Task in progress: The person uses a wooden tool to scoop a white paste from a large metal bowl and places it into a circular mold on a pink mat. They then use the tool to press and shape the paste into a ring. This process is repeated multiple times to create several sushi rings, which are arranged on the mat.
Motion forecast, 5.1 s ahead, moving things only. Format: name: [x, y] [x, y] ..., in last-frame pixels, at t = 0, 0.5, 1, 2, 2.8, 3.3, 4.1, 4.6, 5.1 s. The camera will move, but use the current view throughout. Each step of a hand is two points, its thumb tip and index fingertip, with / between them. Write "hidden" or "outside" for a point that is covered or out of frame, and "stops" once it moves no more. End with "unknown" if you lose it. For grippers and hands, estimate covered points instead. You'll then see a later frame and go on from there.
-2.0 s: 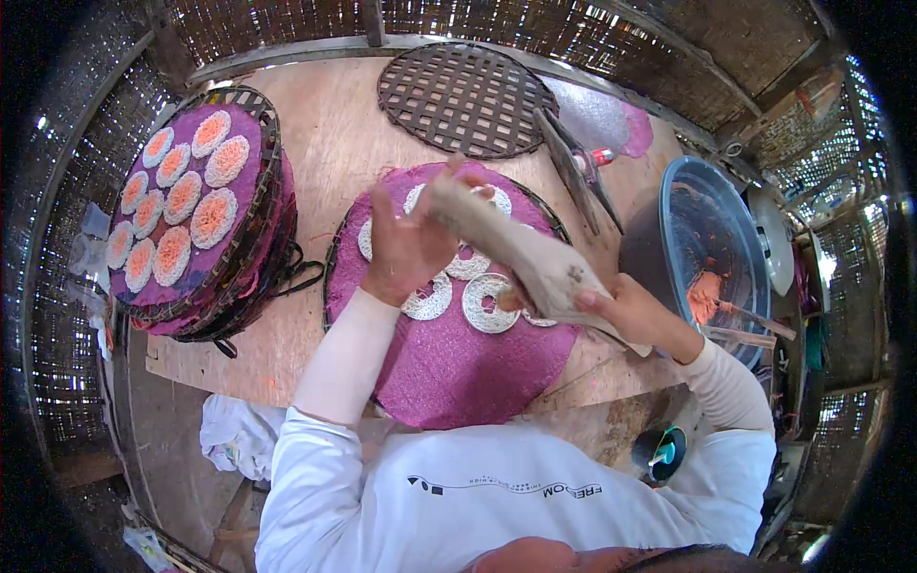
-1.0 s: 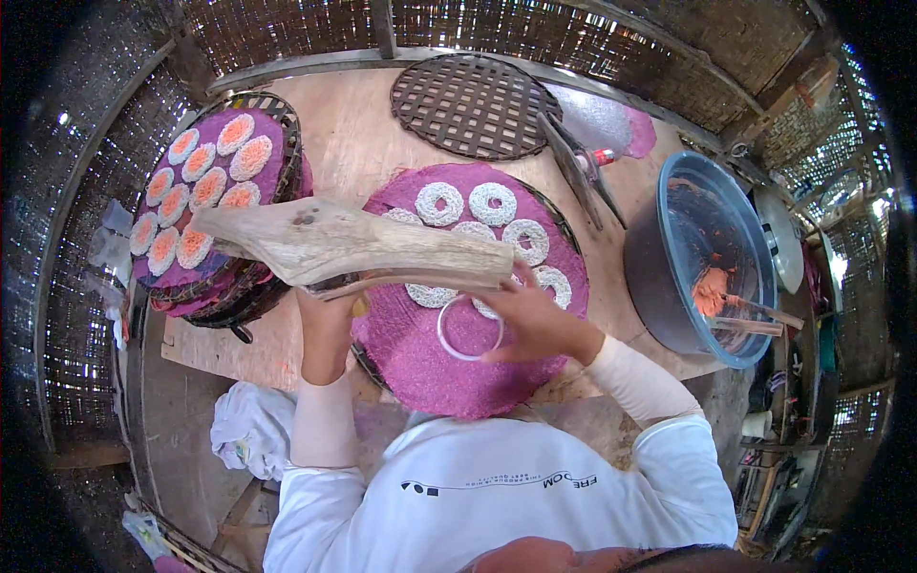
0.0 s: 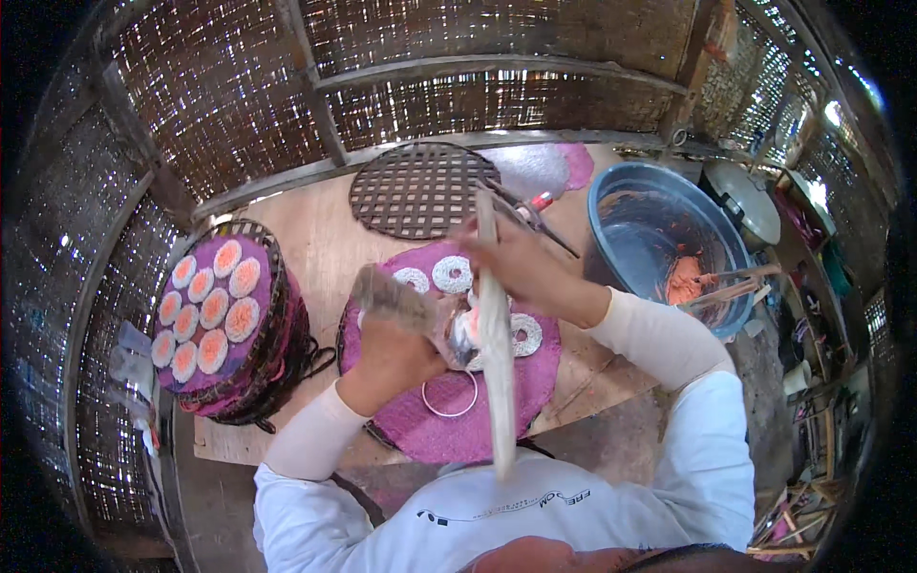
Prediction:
wooden press handle with white plunger: [494, 322] [600, 338] [679, 209] [637, 216] [674, 224] [668, 210] [665, 209] [663, 206] [670, 199]
wooden press handle with brass barrel: [447, 329] [496, 367] [655, 293] [630, 250] [670, 259] [671, 246] [666, 244] [663, 244] [681, 245]
wooden-handled spatula for white paste: [716, 297] [716, 297] [716, 297] [750, 293] [753, 292] [766, 262] [765, 259] [765, 261] [753, 275]
left hand: [465, 348]/[459, 308] [491, 396]/[493, 363] [671, 264]/[666, 228] [645, 255]/[639, 225] [679, 280]/[683, 255] [679, 256]/[678, 234] [673, 247]/[672, 225] [674, 255]/[673, 236] [684, 254]/[685, 228]
right hand: [463, 228]/[463, 218] [616, 351]/[615, 310] [730, 187]/[721, 189] [734, 297]/[735, 293] [745, 292]/[744, 286] [723, 270]/[725, 251] [708, 263]/[711, 256] [739, 258]/[744, 237] [728, 274]/[724, 261]

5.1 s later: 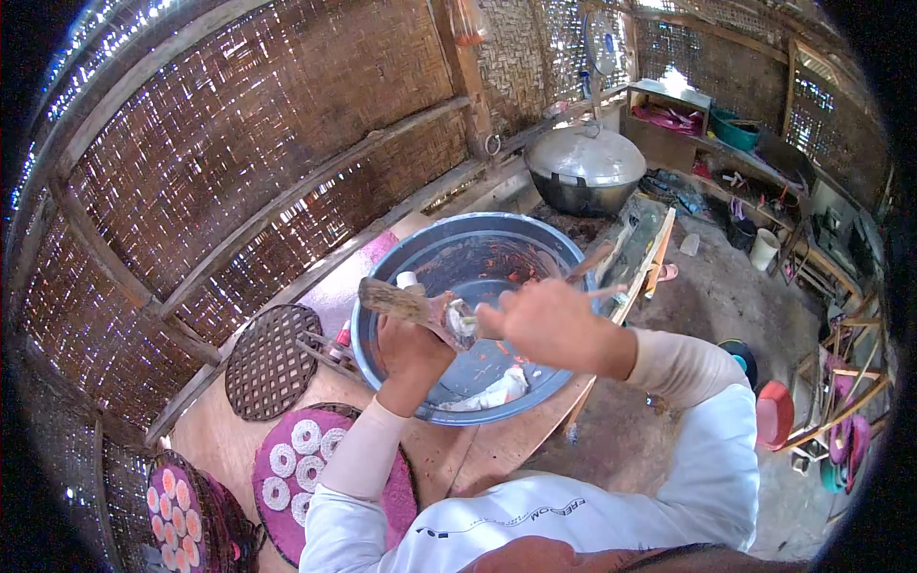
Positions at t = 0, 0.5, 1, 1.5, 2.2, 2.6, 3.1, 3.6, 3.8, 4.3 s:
wooden press handle with white plunger: [410, 284] [407, 266] [345, 276] [379, 262] [349, 273] [361, 268] [323, 335] [331, 487] [363, 482] [271, 507]
wooden press handle with brass barrel: [453, 319] [429, 294] [366, 291] [383, 294] [388, 288] [399, 294] [206, 355] [222, 455] [217, 452] [275, 530]
wooden-handled spatula for white paste: [545, 308] [470, 282] [465, 355] [467, 375] [474, 365] [484, 347] [554, 335] [527, 357] stops
left hand: [464, 324]/[446, 300] [458, 293]/[436, 278] [394, 289]/[362, 273] [405, 288]/[388, 281] [396, 284]/[373, 272] [402, 284]/[384, 282] [230, 325]/[215, 308] [243, 475]/[214, 437] [220, 445]/[215, 420] [306, 537]/[278, 516]
right hand: [511, 327]/[501, 313] [500, 324]/[485, 279] [516, 387]/[497, 353] [488, 378]/[470, 387] [515, 376]/[503, 356] [514, 362]/[504, 342] [528, 360]/[532, 357] [334, 450]/[291, 497] [397, 422]/[346, 469] [289, 550]/[253, 461]

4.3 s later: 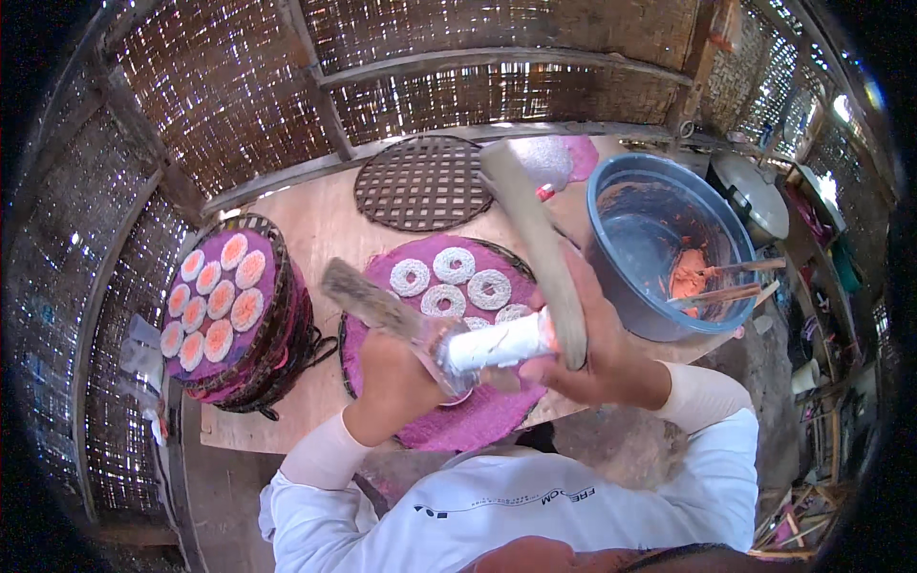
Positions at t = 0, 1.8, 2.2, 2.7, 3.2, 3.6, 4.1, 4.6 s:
wooden press handle with white plunger: [545, 308] [441, 341] [445, 351] [445, 339] [433, 359] [461, 317] [343, 326] [343, 334]
wooden press handle with brass barrel: [437, 348] [420, 367] [434, 377] [433, 363] [427, 385] [446, 350] [359, 362] [358, 370]
white ring mold: [445, 379] [445, 379] [445, 379] [445, 379] [445, 379] [445, 379] [447, 379] [510, 378]
left hand: [479, 369]/[458, 332] [314, 321]/[334, 323] [329, 323]/[347, 336] [334, 308]/[347, 330] [320, 327]/[336, 347] [426, 360]/[414, 300] [383, 354]/[349, 329] [369, 359]/[341, 338]
right hand: [523, 375]/[551, 245] [495, 341]/[514, 368] [493, 350]/[524, 376] [487, 343]/[538, 348] [473, 363]/[527, 371] [501, 333]/[530, 350] [462, 405]/[440, 352] [528, 401]/[499, 347]

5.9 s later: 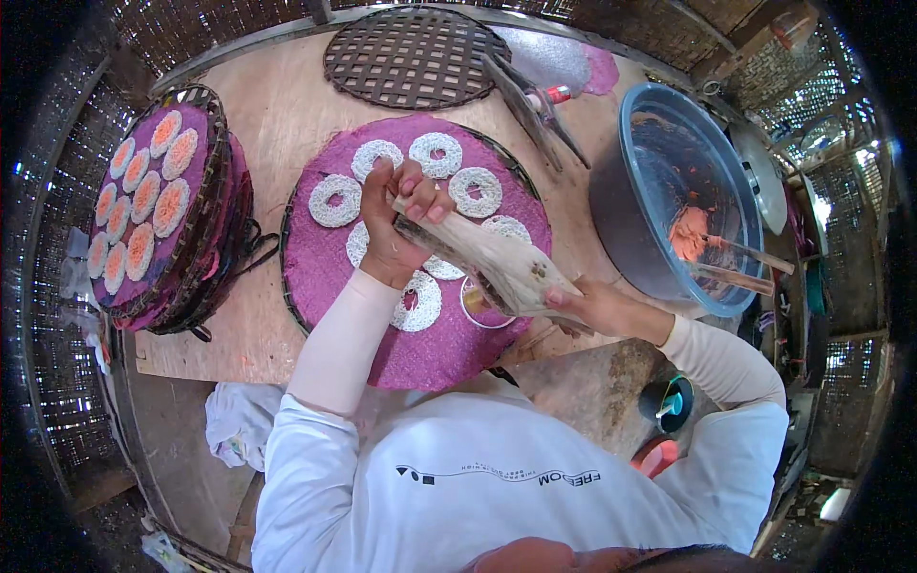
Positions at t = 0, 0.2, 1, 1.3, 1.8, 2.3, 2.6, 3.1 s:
wooden press handle with white plunger: [509, 268] [523, 272] [497, 278] [534, 271] [490, 222] [325, 233] [304, 242] [314, 249]
wooden press handle with brass barrel: [490, 294] [502, 301] [481, 307] [512, 298] [465, 266] [328, 279] [310, 283] [317, 288]
white ring mold: [490, 298] [490, 298] [490, 298] [490, 298] [490, 298] [491, 297] [458, 346] [453, 350]
left hand: [381, 161]/[397, 195] [399, 175]/[409, 205] [373, 184]/[379, 219] [400, 165]/[433, 188] [510, 272]/[506, 217] [369, 262]/[333, 227] [349, 268]/[310, 233] [353, 279]/[329, 241]
right hand: [542, 297]/[550, 314] [560, 295]/[573, 321] [531, 305]/[566, 322] [566, 303]/[592, 318] [568, 287]/[535, 270] [482, 327]/[520, 260] [472, 378]/[478, 307] [463, 386]/[470, 381]

